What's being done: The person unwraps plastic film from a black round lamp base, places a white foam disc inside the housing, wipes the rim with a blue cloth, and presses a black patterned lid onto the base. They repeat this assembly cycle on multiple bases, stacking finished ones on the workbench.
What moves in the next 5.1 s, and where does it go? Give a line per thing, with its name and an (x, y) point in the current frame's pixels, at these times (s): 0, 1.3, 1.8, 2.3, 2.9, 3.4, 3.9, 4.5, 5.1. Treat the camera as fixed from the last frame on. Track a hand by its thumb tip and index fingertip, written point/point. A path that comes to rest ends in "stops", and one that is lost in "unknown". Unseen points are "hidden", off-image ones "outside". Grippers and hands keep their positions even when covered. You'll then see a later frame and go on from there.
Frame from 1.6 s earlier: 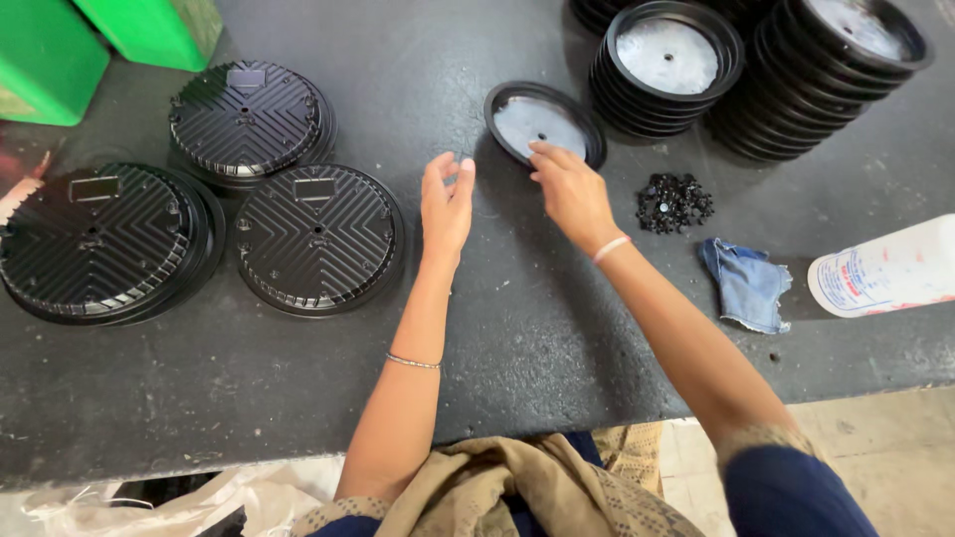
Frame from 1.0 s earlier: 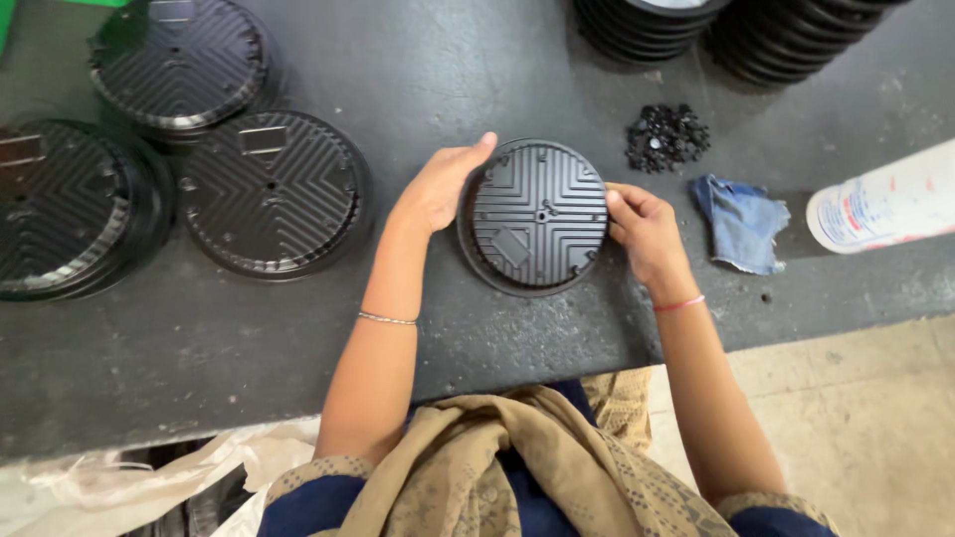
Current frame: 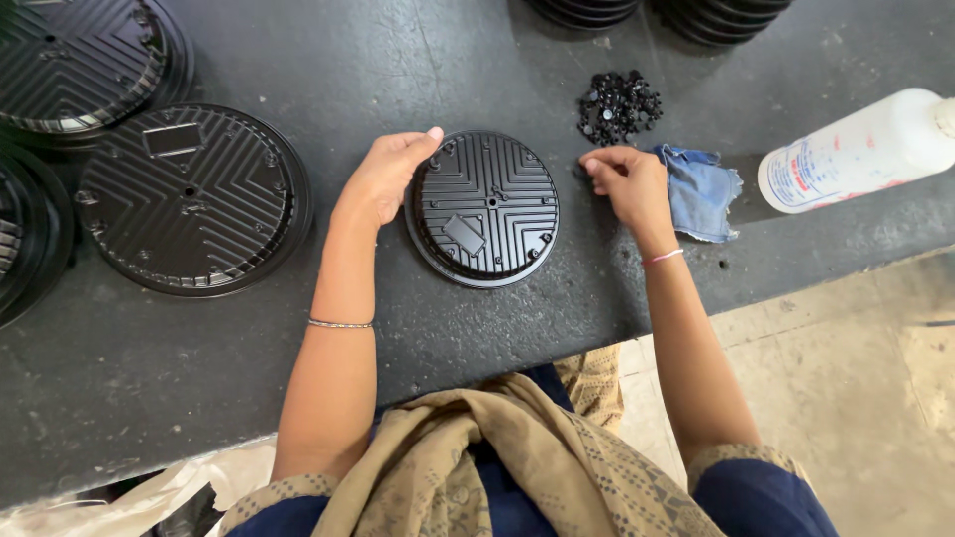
black round lamp base with silver plate: (485, 206) (486, 205) (486, 207) (488, 207) (490, 205) (490, 202) (498, 210) (477, 175) (481, 195)
small black plug: (583, 161) (497, 197) (496, 199) (499, 197) hidden hidden (505, 209) hidden hidden
left hand: (439, 132)/(449, 151) (447, 128)/(457, 144) (448, 128)/(458, 146) (446, 129)/(458, 147) (448, 123)/(460, 146) (440, 114)/(460, 141) (465, 158)/(468, 135) (333, 73)/(432, 61) (356, 80)/(459, 94)
right hand: (592, 164)/(589, 159) (502, 203)/(497, 186) (500, 207)/(496, 191) (515, 185)/(508, 136) (509, 203)/(475, 114) (506, 204)/(473, 122) (557, 175)/(569, 131) (552, 233)/(537, 231) (539, 270)/(519, 262)

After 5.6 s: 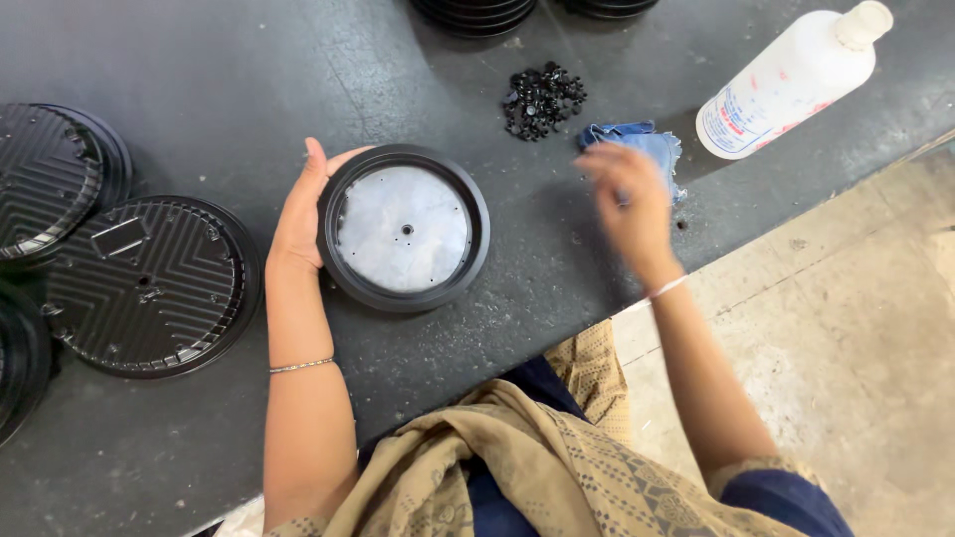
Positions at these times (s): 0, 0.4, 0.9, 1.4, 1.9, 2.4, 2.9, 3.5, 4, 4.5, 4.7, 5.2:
black round lamp base with silver plate: (404, 228) (429, 235) (438, 228) (422, 249) (422, 230) (417, 231) (409, 227) (409, 238) (409, 254) (406, 245) (407, 243) (404, 253)
blue denim cloth: (642, 152) (610, 149) (484, 172) (503, 246) (444, 156) (439, 156) (481, 183) (490, 195) (471, 224) (329, 215) (355, 313) (497, 245)
left hand: (309, 141)/(378, 152) (340, 145)/(385, 152) (374, 214)/(359, 188) (396, 188)/(384, 157) (394, 174)/(386, 160) (391, 174)/(382, 165) (386, 170)/(377, 161) (388, 178)/(378, 168) (329, 157)/(341, 186) (301, 138)/(340, 176) (366, 179)/(352, 171) (366, 193)/(361, 177)
right hand: (592, 187)/(575, 169) (615, 143)/(601, 135) (483, 160)/(469, 151) (513, 253)/(490, 249) (470, 153)/(449, 158) (465, 154)/(446, 162) (496, 179)/(474, 187) (507, 200)/(482, 209) (466, 202)/(457, 194) (352, 235)/(325, 235) (402, 307)/(361, 315) (516, 243)/(490, 248)

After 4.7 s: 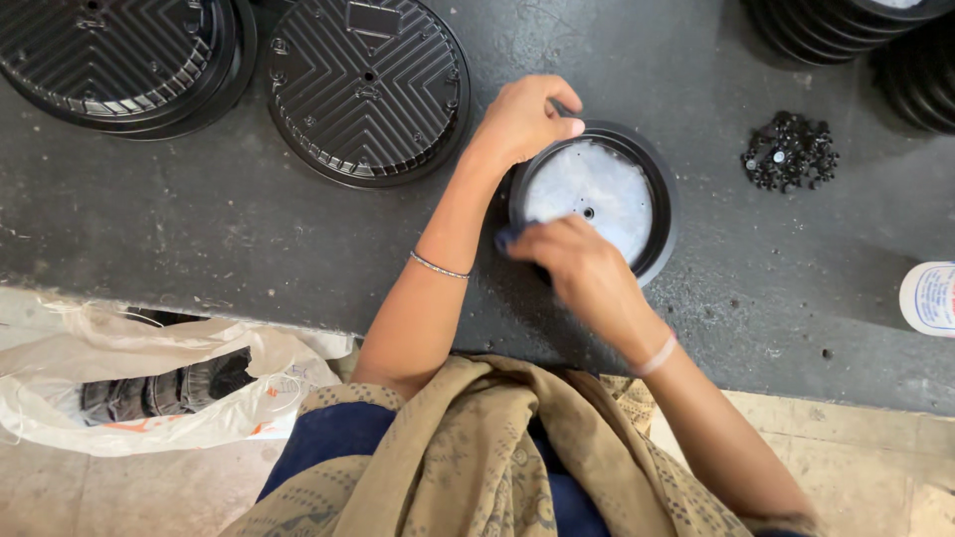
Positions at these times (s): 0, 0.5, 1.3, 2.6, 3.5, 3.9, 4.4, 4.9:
black round lamp base with silver plate: (591, 209) (591, 219) (600, 227) outside outside stops
black round lamp base with silver plate: (369, 85) (369, 85) (369, 85) (369, 85) (413, 92) (477, 144) (680, 113) (684, 151)
larger black round lamp base with silver plate: hidden hidden hidden hidden hidden (392, 94) (547, 186) (547, 186)
blue denim cloth: (510, 239) (663, 265) (807, 269) (830, 282) stops
left hand: (581, 122)/(569, 104) (573, 134)/(578, 117) (566, 115)/(552, 119) (579, 47)/(565, 64) (362, 17)/(330, 20) (343, 24)/(320, 15) (349, 39)/(348, 39) (406, 42)/(398, 47)
right hand: (556, 263)/(520, 246) (683, 275)/(659, 264) (823, 259)/(819, 241) outside (506, 151)/(503, 120) (553, 157)/(543, 147) (670, 179)/(694, 147) (663, 250)/(685, 222)

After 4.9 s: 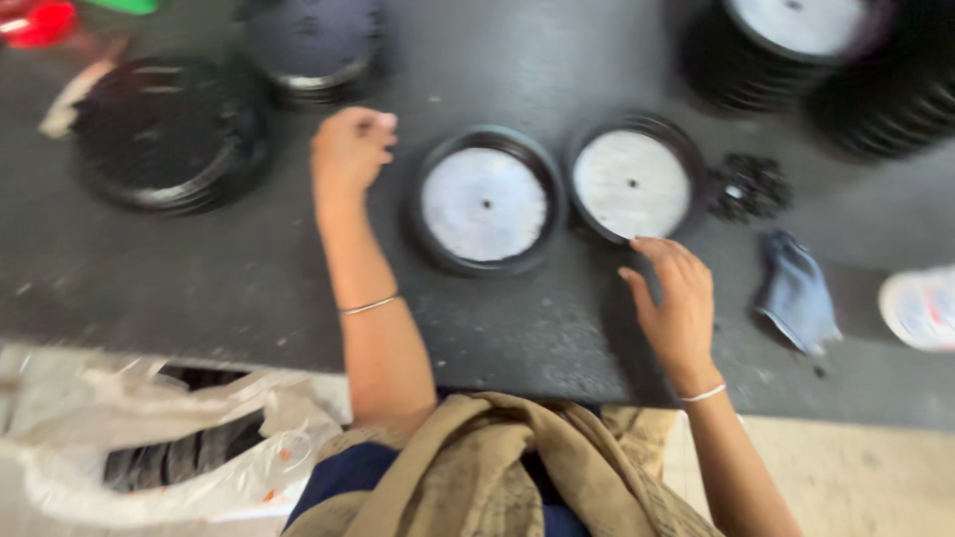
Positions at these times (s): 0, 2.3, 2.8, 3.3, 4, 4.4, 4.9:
black round lamp base with silver plate: (634, 182) (620, 190) (620, 190) (620, 190) (623, 186) (615, 209) (617, 204)
blue denim cloth: (797, 295) outside outside outside outside (678, 167) (598, 130)
white plastic bottle: (921, 309) outside outside outside outside stops
left hand: (389, 116)/(384, 121) (384, 148)/(376, 128) (343, 112)/(343, 112) (523, 230)/(529, 128) (578, 187)/(554, 127) (566, 201)/(561, 161) (565, 203)/(567, 159)
right hand: (630, 272)/(643, 244) outside outside outside outside (680, 158)/(688, 149) (606, 156)/(600, 139)

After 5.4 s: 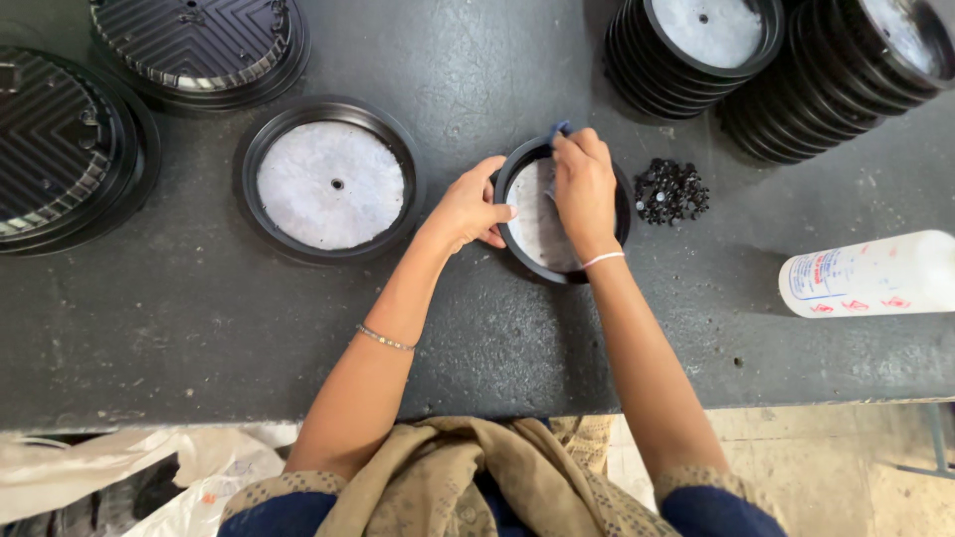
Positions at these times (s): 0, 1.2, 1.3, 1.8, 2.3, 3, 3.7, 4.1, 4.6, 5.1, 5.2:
black round lamp base with silver plate: (561, 209) (564, 211) (565, 212) (559, 214) (566, 162) (584, 168) stops
larger black round lamp base with silver plate: (331, 180) (331, 180) (331, 180) (331, 180) (331, 180) (434, 224) (554, 281) (555, 285) (574, 313) (563, 318) (565, 317)
blue denim cloth: (560, 137) (601, 167) (573, 148) (630, 220) (578, 346) (623, 328) (542, 203) (485, 297) (544, 390) (634, 364) (641, 333)
left hand: (513, 214)/(510, 166) (510, 206)/(509, 159) (510, 207)/(509, 159) (504, 208)/(502, 161) (515, 184)/(479, 137) (362, 199)/(363, 165) (509, 317)/(482, 253) (510, 334)/(480, 264) (511, 332)/(495, 275) stops
right hand: (561, 156)/(556, 142) (627, 175)/(608, 167) (601, 151)/(580, 146) (655, 223)/(638, 218) (588, 351)/(587, 336) (630, 324)/(632, 310) (550, 227)/(541, 207) (523, 318)/(497, 300) (583, 426)/(550, 397) (660, 387)/(643, 369) (663, 350)/(649, 337)

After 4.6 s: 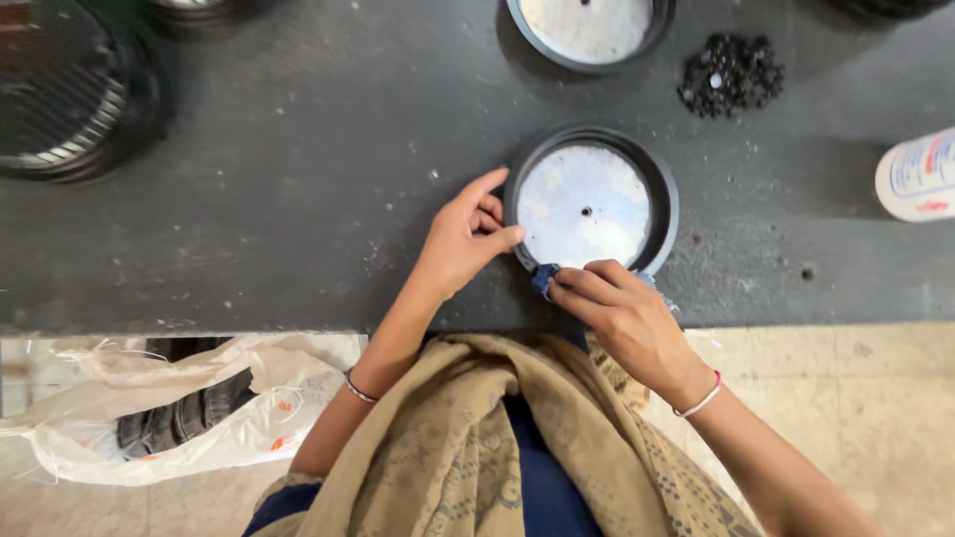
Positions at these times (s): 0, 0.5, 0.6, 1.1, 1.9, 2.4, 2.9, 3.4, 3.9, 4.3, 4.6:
larger black round lamp base with silver plate: (591, 207) (577, 212) (579, 211) (584, 215) (596, 220) (596, 220) (607, 220) (543, 218) (535, 209) (550, 210) (549, 206)
blue denim cloth: (549, 280) (656, 257) (666, 224) (552, 134) (609, 317) (830, 202) (861, 182) (839, 187) (800, 193) (674, 235) (641, 218)
left hand: (520, 228)/(504, 171) (514, 234)/(504, 170) (515, 232)/(506, 169) (520, 235)/(512, 171) (499, 213)/(482, 159) (473, 238)/(484, 204) (505, 251)/(541, 239) (507, 299)/(516, 287) (581, 317)/(579, 258) (607, 310)/(604, 267) (603, 298)/(601, 261)
right hand: (589, 315)/(554, 287) (684, 280)/(664, 260) (691, 242)/(674, 227) (595, 137)/(574, 135) (640, 342)/(628, 321) (837, 218)/(859, 190) (800, 236)/(804, 220) (853, 207)/(868, 187) (802, 217)/(808, 207) (683, 234)/(688, 220) (652, 237)/(652, 223)

